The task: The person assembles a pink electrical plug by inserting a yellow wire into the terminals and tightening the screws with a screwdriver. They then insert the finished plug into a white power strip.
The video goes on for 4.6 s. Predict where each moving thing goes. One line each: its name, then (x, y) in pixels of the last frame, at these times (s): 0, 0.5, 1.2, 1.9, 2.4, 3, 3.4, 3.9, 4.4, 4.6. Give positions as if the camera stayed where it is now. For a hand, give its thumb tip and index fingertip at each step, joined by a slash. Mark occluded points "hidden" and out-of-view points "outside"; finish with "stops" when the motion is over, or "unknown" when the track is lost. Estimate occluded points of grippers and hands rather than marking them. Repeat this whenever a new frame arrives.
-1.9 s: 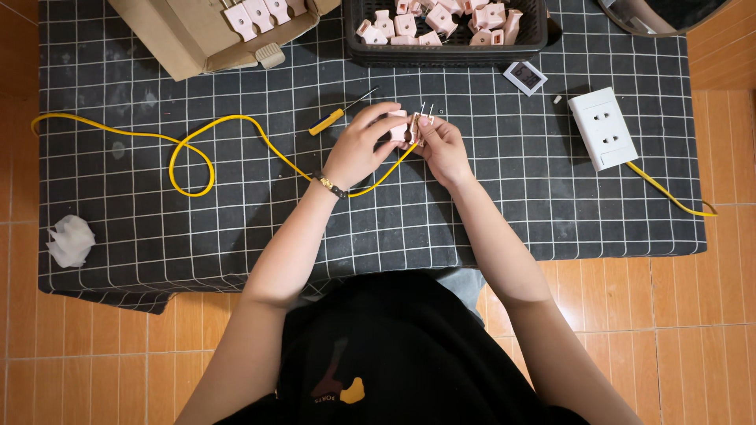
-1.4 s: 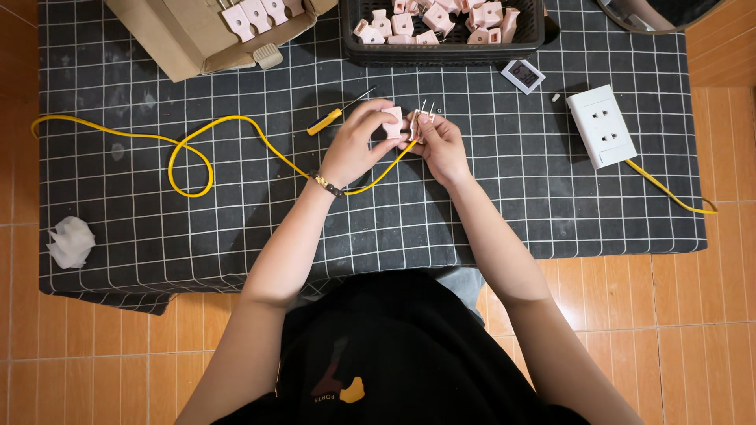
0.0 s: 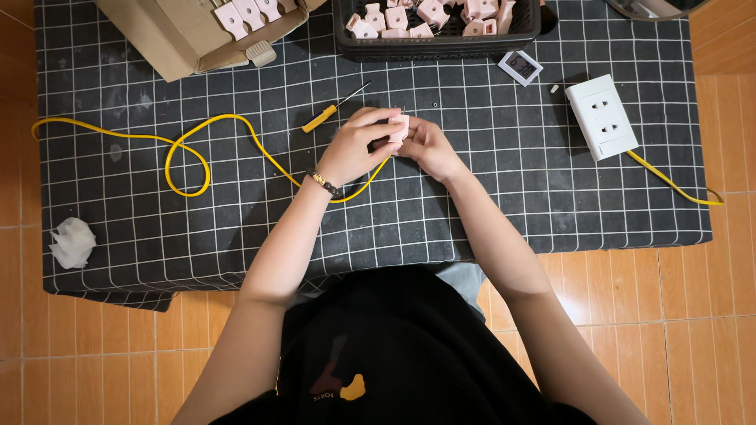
left hand: (397, 145)/(404, 128) (396, 144)/(408, 126) (399, 146)/(412, 119) (399, 140)/(413, 118) (401, 135)/(403, 107) (399, 130)/(400, 113) (401, 132)/(404, 114) (403, 139)/(405, 119) (404, 150)/(411, 126) (390, 124)/(390, 90)
right hand: (388, 142)/(382, 125) (397, 141)/(386, 119) (385, 125)/(385, 121) (391, 117)/(384, 120) (404, 123)/(389, 121) (390, 127)/(382, 125) (398, 128)/(382, 121) (387, 142)/(379, 121) (389, 124)/(385, 123) (387, 133)/(385, 124)

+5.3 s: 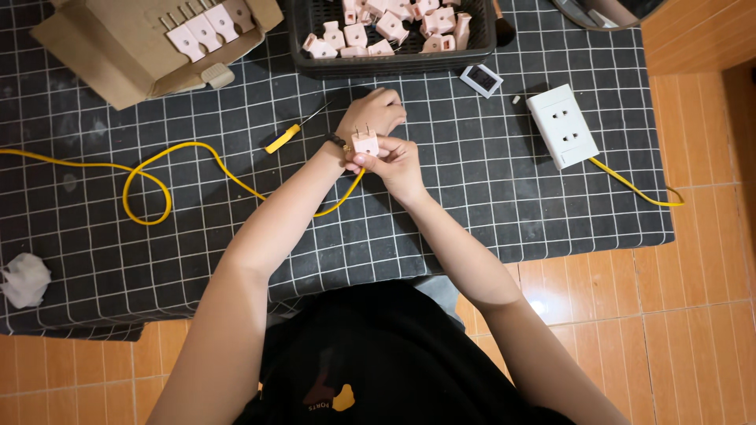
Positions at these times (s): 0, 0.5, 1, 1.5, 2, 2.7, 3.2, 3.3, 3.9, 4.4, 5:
pink electrical plug: (365, 144) (364, 131) (352, 140) (355, 139) (354, 142) (354, 138) (358, 144) (359, 144) (358, 139) (389, 116) (393, 113)
yellow-handled screwdriver: (293, 130) (293, 130) (293, 130) (293, 130) (293, 130) (293, 130) (293, 130) (293, 130) (293, 130) (283, 129) (326, 141)
left hand: (417, 114)/(410, 113) (343, 97)/(350, 94) (341, 136)/(340, 123) (352, 138)/(345, 121) (355, 137)/(341, 121) (353, 133)/(344, 119) (355, 135)/(354, 121) (356, 137)/(353, 123) (358, 143)/(344, 123) (281, 134)/(283, 113) (329, 144)/(326, 133)
right hand: (346, 153)/(348, 140) (353, 138)/(352, 127) (344, 149)/(350, 133) (345, 148)/(347, 133) (342, 147)/(344, 136) (343, 142)/(344, 128) (354, 135)/(344, 123) (357, 134)/(345, 121) (348, 137)/(347, 132) (378, 114)/(381, 113) (381, 116)/(387, 113)

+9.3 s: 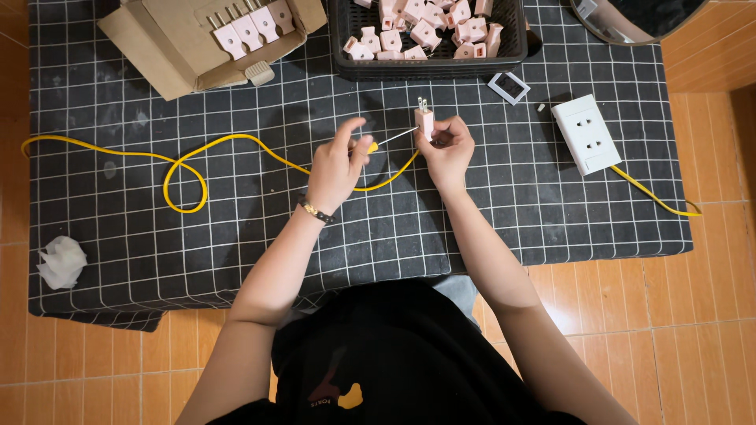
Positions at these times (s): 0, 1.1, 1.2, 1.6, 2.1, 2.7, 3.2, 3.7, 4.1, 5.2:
left hand: (369, 140)/(364, 124) (372, 143)/(376, 119) (368, 143)/(364, 116) (371, 143)/(373, 115) (372, 143)/(370, 114) (367, 145)/(380, 125) (367, 140)/(362, 118) (359, 134)/(356, 117) (374, 150)/(386, 143) (377, 142)/(379, 124)

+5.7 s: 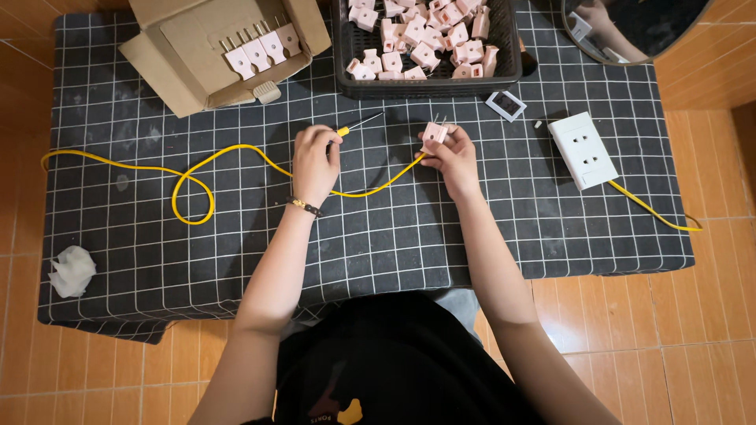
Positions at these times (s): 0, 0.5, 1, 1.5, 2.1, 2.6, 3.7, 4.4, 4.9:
pink electrical plug: (433, 135) (446, 133) (409, 175) (400, 169) (383, 168) (372, 156) (377, 153) (381, 156) (382, 156)
yellow electrical cable: (244, 146) (243, 140) (232, 137) (229, 141) (224, 143) (225, 140) (231, 135) stops
white power strip: (582, 150) (582, 150) (582, 150) (581, 149) (550, 172) (402, 158) (394, 158) stops
left hand: (337, 138)/(340, 138) (423, 213)/(430, 210) (405, 185)/(408, 160) (400, 175)/(402, 158) (383, 176)/(382, 155) (381, 161)/(382, 141) (390, 188)/(382, 138) stops
right hand: (424, 137)/(434, 125) (451, 127)/(441, 104) (404, 168)/(408, 175) (533, 166)/(599, 136) (535, 198)/(595, 159) (393, 183)/(390, 126) (396, 186)/(410, 121) (398, 187)/(402, 131) (399, 185)/(402, 134)

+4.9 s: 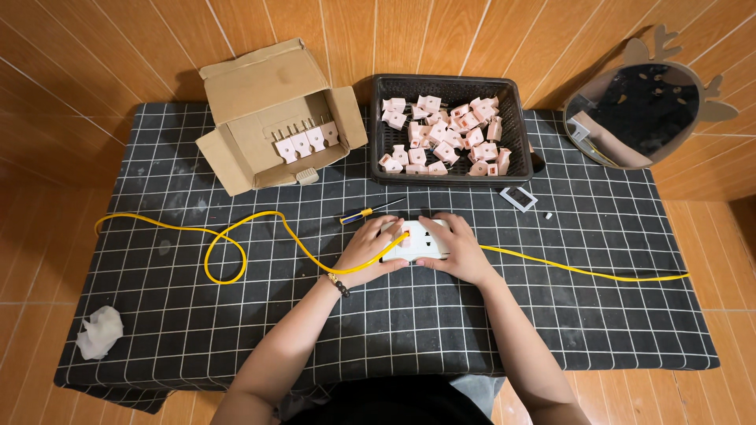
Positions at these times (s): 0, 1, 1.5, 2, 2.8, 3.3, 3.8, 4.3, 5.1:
right hand: (418, 266)/(422, 218) (417, 265)/(436, 203) (416, 265)/(427, 206) (418, 265)/(434, 203) (417, 266)/(422, 218) (417, 264)/(429, 206) (417, 264)/(437, 202) (415, 265)/(430, 203) (416, 264)/(428, 206)

